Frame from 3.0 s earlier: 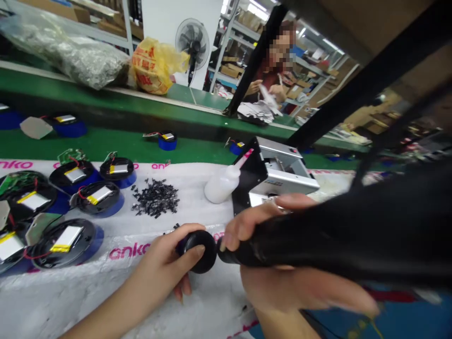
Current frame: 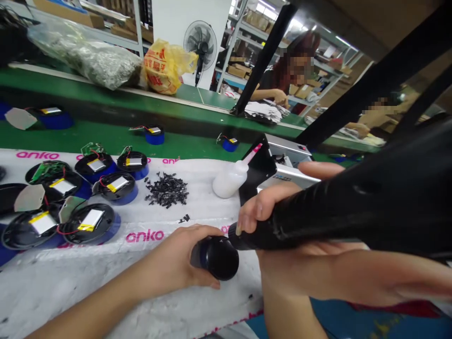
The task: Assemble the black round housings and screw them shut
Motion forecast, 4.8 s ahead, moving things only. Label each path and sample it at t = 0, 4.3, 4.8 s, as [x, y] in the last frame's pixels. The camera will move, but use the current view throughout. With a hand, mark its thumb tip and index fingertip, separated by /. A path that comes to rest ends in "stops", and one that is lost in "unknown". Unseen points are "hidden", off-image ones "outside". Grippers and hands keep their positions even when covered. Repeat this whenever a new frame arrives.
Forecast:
round black and blue housing: [216, 257] [18, 105] outside
left hand: [225, 292]/[228, 239] [48, 100]/[41, 95] unknown

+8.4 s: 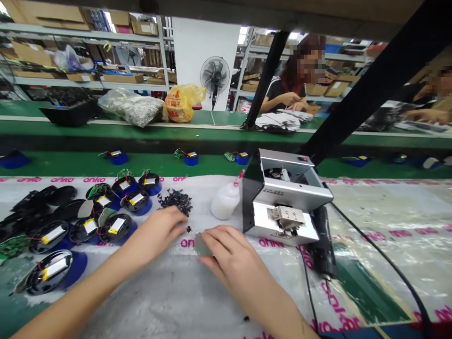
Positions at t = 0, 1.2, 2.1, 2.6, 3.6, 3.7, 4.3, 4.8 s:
round black and blue housing: [214, 249] [216, 248] [224, 254] [221, 254] stops
left hand: [188, 225]/[193, 226] [191, 234]/[199, 229] [233, 282]/[235, 235] [218, 250]/[227, 253] [224, 253]/[223, 234] [221, 258]/[226, 241] [223, 281]/[232, 240] [224, 254]/[233, 239]
right hand: [202, 254]/[199, 237] [208, 256]/[207, 239] [243, 267]/[239, 244] [241, 264]/[238, 242] [230, 269]/[220, 249] [230, 266]/[220, 255] [232, 265]/[214, 253] [233, 264]/[215, 252]

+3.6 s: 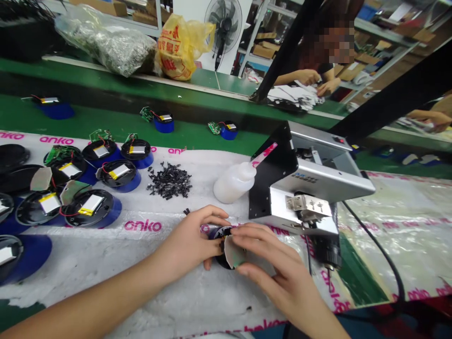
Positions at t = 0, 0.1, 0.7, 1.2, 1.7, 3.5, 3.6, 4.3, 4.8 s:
round black lid: hidden hidden hidden hidden hidden [217, 273] [246, 268] [290, 257] [276, 274]
left hand: [232, 245]/[229, 221] [227, 249]/[232, 229] [230, 276]/[240, 229] [233, 248]/[240, 227] [232, 245]/[241, 229] unknown
right hand: [240, 265]/[230, 243] [239, 261]/[229, 249] [242, 260]/[222, 247] [244, 260]/[222, 245] [237, 260]/[226, 243] [200, 292]/[202, 241] [236, 277]/[241, 243] [295, 243]/[285, 236] [261, 287]/[275, 250]

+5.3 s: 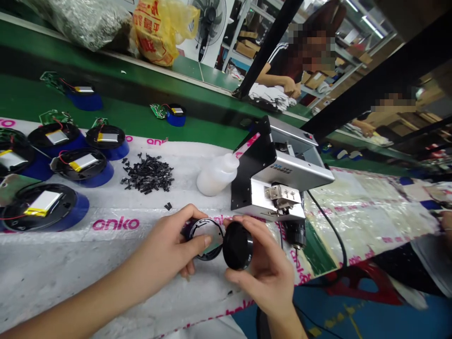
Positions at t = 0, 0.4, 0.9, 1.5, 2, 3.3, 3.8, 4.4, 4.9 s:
black electric screwdriver: [295, 230] [295, 230] [295, 230] [295, 230] [295, 230] hidden [347, 241] outside hidden
round black and blue housing: [206, 238] [205, 238] [201, 238] [195, 240] [200, 239] [206, 239] [206, 239] [205, 240] [205, 233]
round black lid: [238, 246] [237, 245] [216, 242] [203, 240] [205, 239] [210, 241] [210, 240] [208, 240] [210, 233]
left hand: [215, 236]/[209, 226] [214, 237]/[209, 227] [207, 234]/[211, 223] [189, 246]/[207, 221] [215, 239]/[218, 226] [221, 237]/[219, 226] [219, 238]/[222, 229] [222, 237]/[218, 219] [212, 257]/[218, 213]
right hand: [227, 271]/[243, 226] [230, 273]/[239, 220] [204, 267]/[216, 216] [196, 254]/[202, 220] [212, 256]/[219, 219] unknown

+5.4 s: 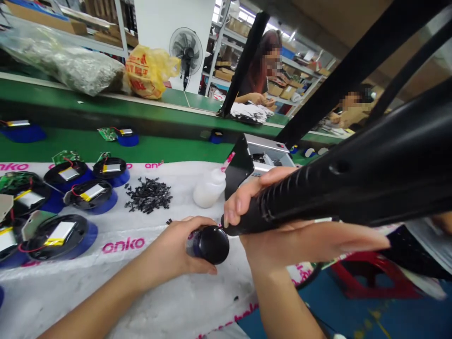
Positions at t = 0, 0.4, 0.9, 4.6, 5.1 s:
black electric screwdriver: [339, 179] [320, 166] hidden [297, 209] [297, 209]
left hand: [219, 271]/[219, 228] [220, 267]/[221, 229] [219, 268]/[217, 235] [164, 224]/[172, 219] [214, 302]/[203, 244]

